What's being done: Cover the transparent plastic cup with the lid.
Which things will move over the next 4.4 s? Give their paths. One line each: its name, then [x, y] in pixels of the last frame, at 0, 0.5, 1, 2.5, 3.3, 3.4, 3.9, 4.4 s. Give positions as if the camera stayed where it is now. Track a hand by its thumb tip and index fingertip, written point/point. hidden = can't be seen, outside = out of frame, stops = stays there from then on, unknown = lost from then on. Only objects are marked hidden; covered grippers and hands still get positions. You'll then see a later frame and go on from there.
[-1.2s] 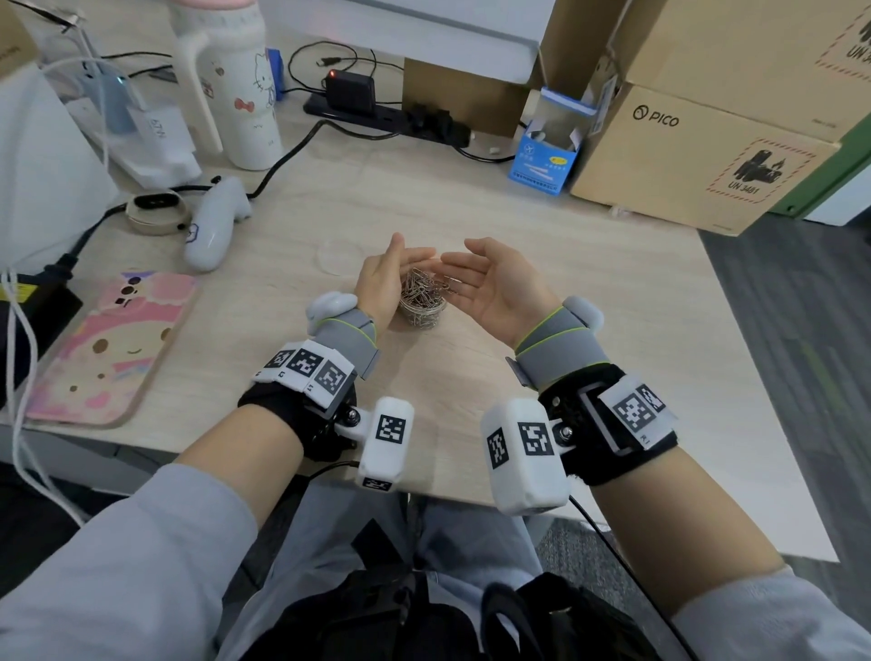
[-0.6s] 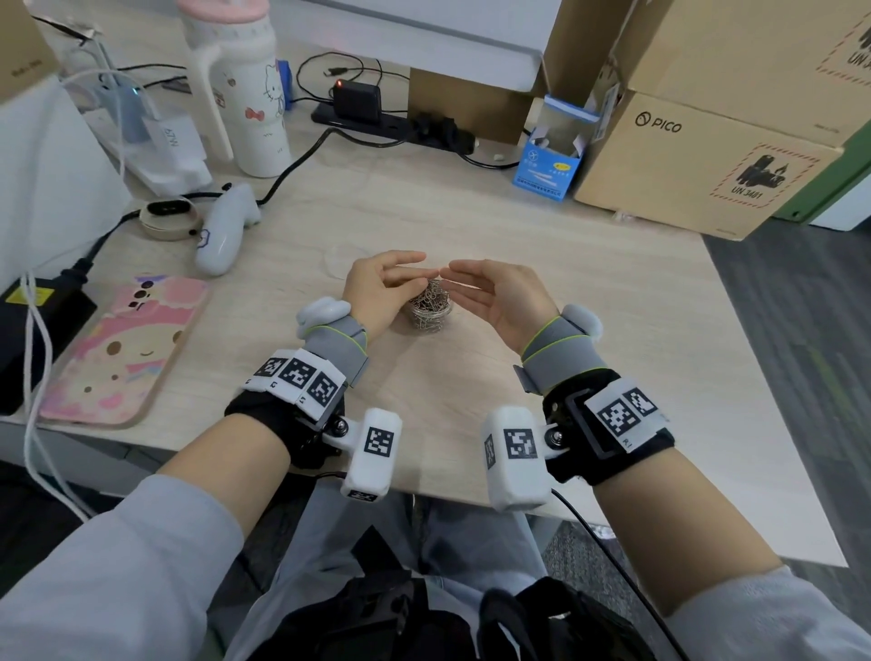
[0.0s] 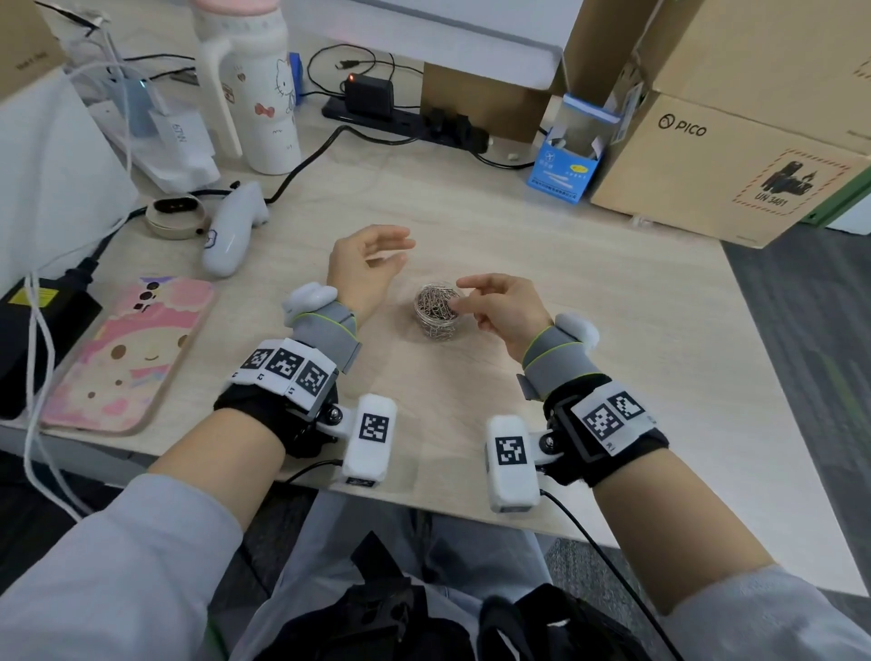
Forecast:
transparent plastic cup of paper clips: [437, 311] [437, 311] [437, 311] [437, 309] [458, 289] [454, 284] [473, 280] [483, 273]
round transparent plastic lid: [364, 262] [373, 259] [409, 224] [441, 301] [469, 279] [476, 281] [495, 277] [506, 268]
left hand: [405, 257]/[411, 235] [391, 266]/[378, 236] [423, 219]/[413, 205] [459, 352]/[453, 285] [469, 325]/[480, 299] [479, 325]/[485, 302] [505, 318]/[497, 295] [509, 309]/[512, 283]
right hand: [450, 306]/[457, 286] [458, 275]/[455, 272] [474, 246]/[466, 261] [435, 327]/[429, 279] [465, 298]/[468, 272] [465, 284]/[480, 290] [479, 279]/[491, 301] [489, 271]/[504, 300]

